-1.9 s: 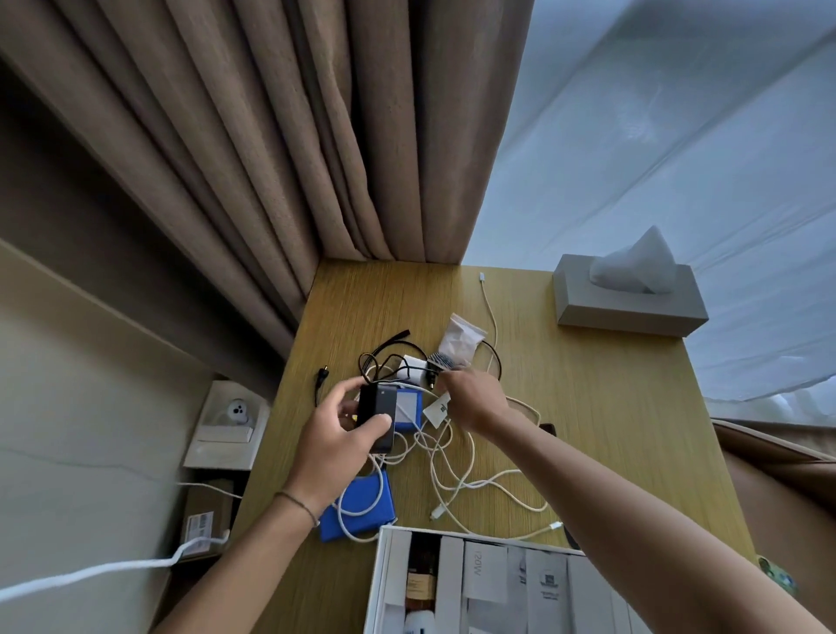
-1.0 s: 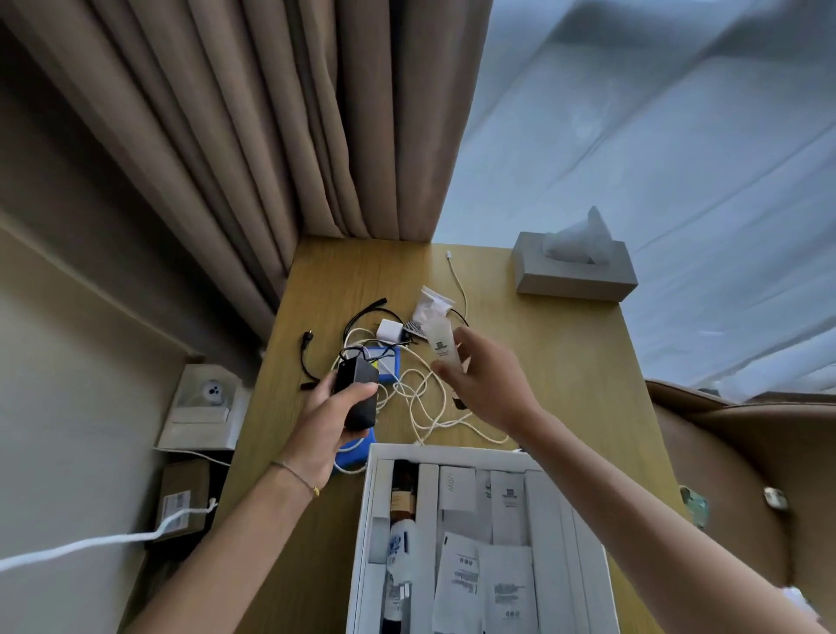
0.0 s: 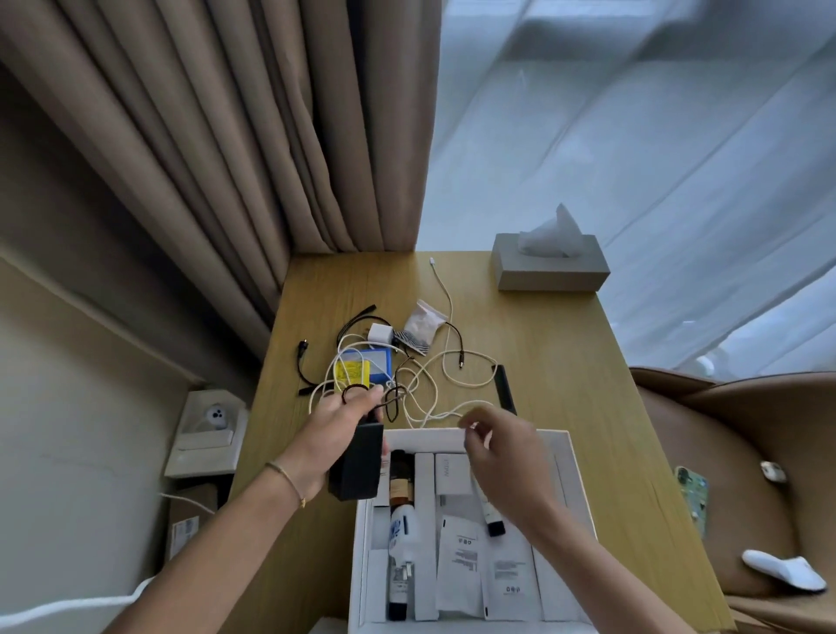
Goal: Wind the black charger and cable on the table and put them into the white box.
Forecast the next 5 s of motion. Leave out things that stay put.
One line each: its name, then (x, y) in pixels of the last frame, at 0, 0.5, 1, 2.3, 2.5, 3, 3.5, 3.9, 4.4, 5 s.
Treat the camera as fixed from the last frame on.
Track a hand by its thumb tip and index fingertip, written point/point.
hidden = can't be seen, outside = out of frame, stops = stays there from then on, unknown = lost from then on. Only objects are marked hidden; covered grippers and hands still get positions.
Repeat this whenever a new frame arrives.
black charger with cord: (357, 460) (320, 468) (307, 483) (322, 386) (336, 416) (352, 394) (346, 391) (388, 408) (335, 375) (344, 343)
left hand: (383, 386)/(382, 420) (370, 404)/(362, 436) (334, 391)/(341, 428) (328, 389)/(288, 327) (339, 415)/(332, 365) (304, 404)/(342, 348) (355, 400)/(344, 354) (353, 413)/(381, 357) (344, 380)/(334, 336) (306, 341)/(330, 300)
right hand: (470, 429)/(457, 419) (394, 349)/(395, 369) (371, 293)/(379, 328) (355, 436)/(336, 429) (371, 411)/(362, 429) (384, 356)/(395, 384) (378, 423)/(386, 450) (401, 342)/(401, 376) (343, 422)/(343, 462) (333, 436)/(341, 481)

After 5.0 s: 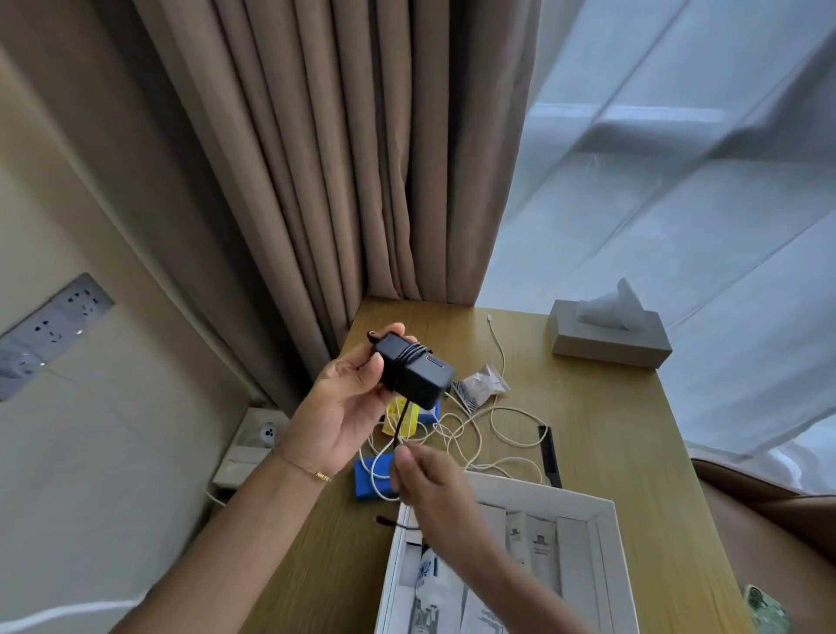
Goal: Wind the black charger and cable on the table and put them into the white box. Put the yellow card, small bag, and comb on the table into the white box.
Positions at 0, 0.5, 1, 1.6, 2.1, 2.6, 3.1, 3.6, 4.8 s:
black charger with cord: (414, 370) (435, 433) (425, 400) (444, 458) (466, 499) (492, 588) (486, 596) (484, 593) (492, 600)
yellow card packet: (400, 417) (400, 417) (400, 417) (400, 417) (400, 417) (400, 417) (400, 417) (400, 417) (414, 383)
left hand: (389, 360)/(408, 333) (418, 408)/(447, 382) (434, 407)/(436, 369) (443, 439)/(461, 413) (454, 468)/(463, 447) (411, 510)/(407, 462) (407, 515)/(408, 465) (408, 497)/(411, 462) (409, 421)/(407, 395)
right hand: (391, 451)/(393, 492) (460, 378)/(456, 408) (431, 441)/(433, 475) (464, 432)/(459, 436) (486, 486)/(460, 474) (504, 570)/(498, 566) (500, 579)/(498, 573) (514, 553)/(515, 581) (497, 408)/(483, 409)

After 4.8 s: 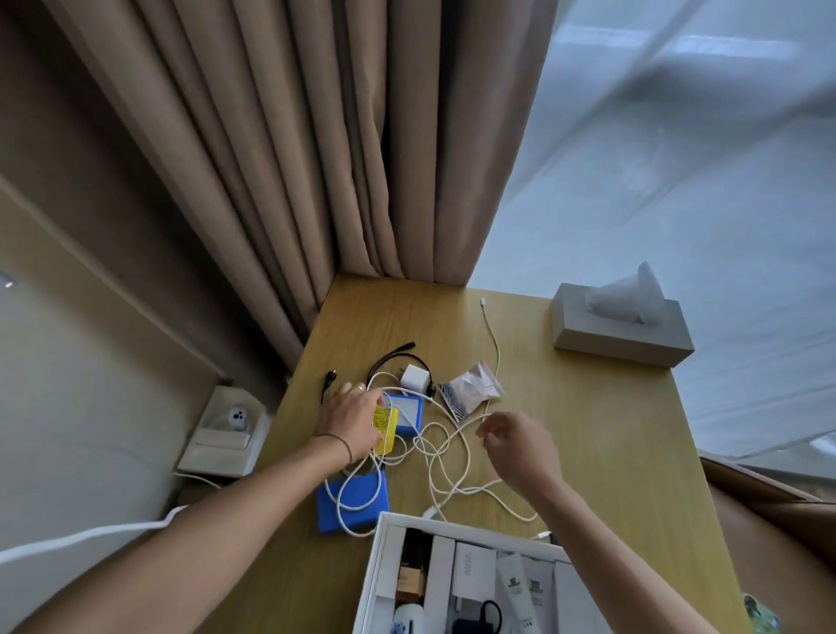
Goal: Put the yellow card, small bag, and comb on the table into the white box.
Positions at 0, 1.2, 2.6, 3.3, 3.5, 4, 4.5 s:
yellow card packet: (384, 429) (377, 397) (423, 553) outside outside (522, 624) (519, 628)
small clear bag with striped edge: (470, 391) (456, 399) (507, 609) outside outside outside outside
left hand: (385, 436)/(383, 404) (370, 385)/(381, 373) (407, 531)/(415, 519) outside/(452, 620) outside/(465, 623) (508, 633)/(501, 631) (530, 586)/(522, 585)
right hand: (490, 432)/(474, 431) (466, 415)/(454, 368) outside/(508, 605) outside outside outside/(567, 627) (589, 555)/(575, 551)

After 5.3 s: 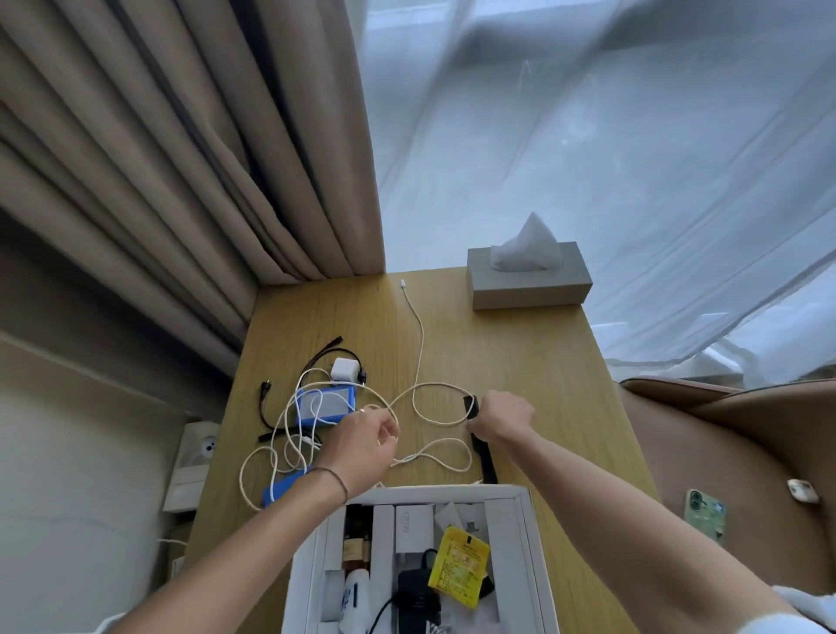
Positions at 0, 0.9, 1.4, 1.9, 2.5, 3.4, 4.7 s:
black comb: (479, 439) (429, 358) (416, 365) (399, 396) (367, 586) outside outside
white cube charger: (345, 370) (345, 370) (349, 366) (349, 343) (331, 456) (379, 606) outside
left hand: (385, 436)/(397, 439) (332, 398)/(347, 400) (338, 372)/(347, 359) (358, 352)/(352, 322) (365, 458)/(338, 444) (390, 592)/(401, 559) (326, 503)/(336, 504)
right hand: (478, 422)/(486, 425) (444, 362)/(455, 376) (433, 366)/(451, 384) (430, 402)/(412, 387) (412, 537)/(421, 543) (493, 562)/(487, 563) (404, 486)/(394, 487)

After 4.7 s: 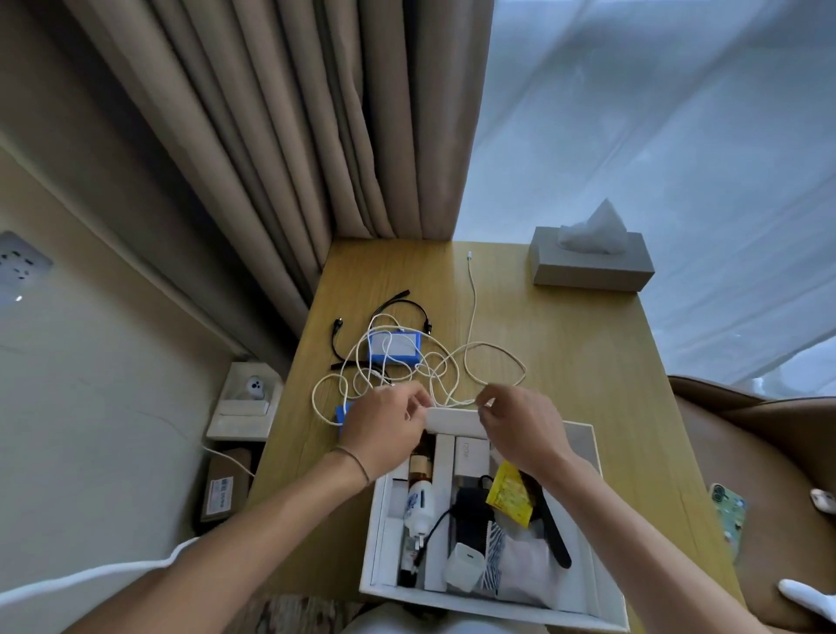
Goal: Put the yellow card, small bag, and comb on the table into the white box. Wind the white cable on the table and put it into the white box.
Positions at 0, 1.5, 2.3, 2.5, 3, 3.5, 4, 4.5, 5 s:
thick white USB cable: (340, 391) (332, 333) (260, 357) (306, 369) (354, 366) (315, 361) (382, 400) (488, 442) (531, 466)
left hand: (421, 404)/(429, 406) (341, 296)/(345, 316) (182, 257)/(180, 265) (289, 290)/(314, 300) (379, 299)/(373, 326) (319, 286)/(310, 316) (412, 337)/(386, 373) (411, 402)/(416, 421) (413, 424)/(422, 431)
right hand: (487, 402)/(475, 404) (344, 345)/(343, 290) (435, 311)/(416, 307) (388, 313)/(354, 293) (387, 324)/(366, 266) (398, 327)/(405, 275) (379, 440)/(382, 339) (497, 476)/(486, 463) (527, 481)/(558, 467)

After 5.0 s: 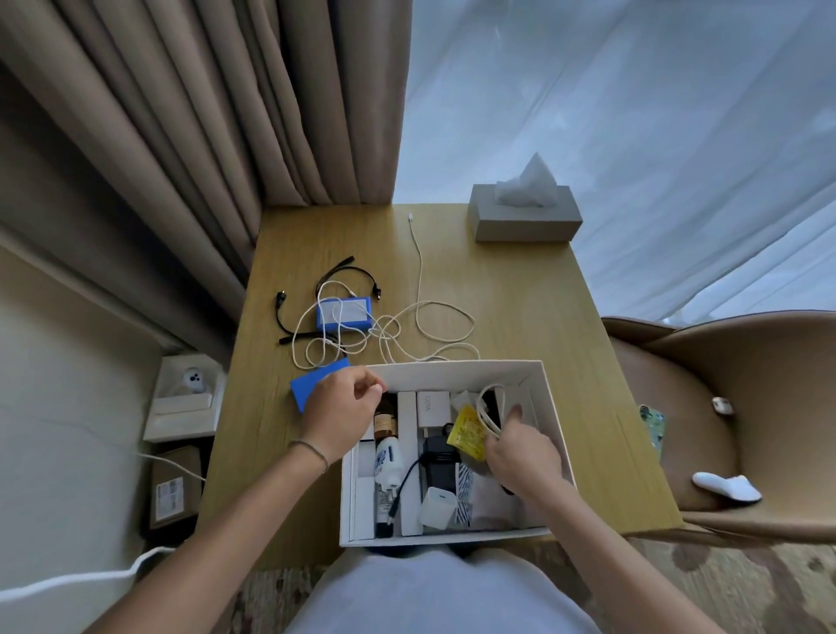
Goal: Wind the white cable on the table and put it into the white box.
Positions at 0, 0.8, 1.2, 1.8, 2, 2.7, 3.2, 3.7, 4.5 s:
thin white charging cable: (427, 314) (427, 314) (427, 302) (457, 255) (459, 207) (342, 203) (341, 230) (354, 252) (450, 382)
left hand: (376, 384)/(385, 390) (374, 326)/(376, 337) (387, 328)/(378, 327) (435, 272)/(430, 293) (409, 202)/(415, 234) (131, 175)/(143, 176) (332, 190)/(373, 217) (282, 195)/(295, 211) (419, 364)/(431, 395)
right hand: (489, 425)/(515, 409) (454, 338)/(451, 325) (452, 323)/(443, 320) (447, 290)/(445, 255) (422, 258)/(417, 228) (495, 210)/(493, 222) (355, 218)/(364, 242) (437, 246)/(453, 278) (479, 310)/(462, 329)

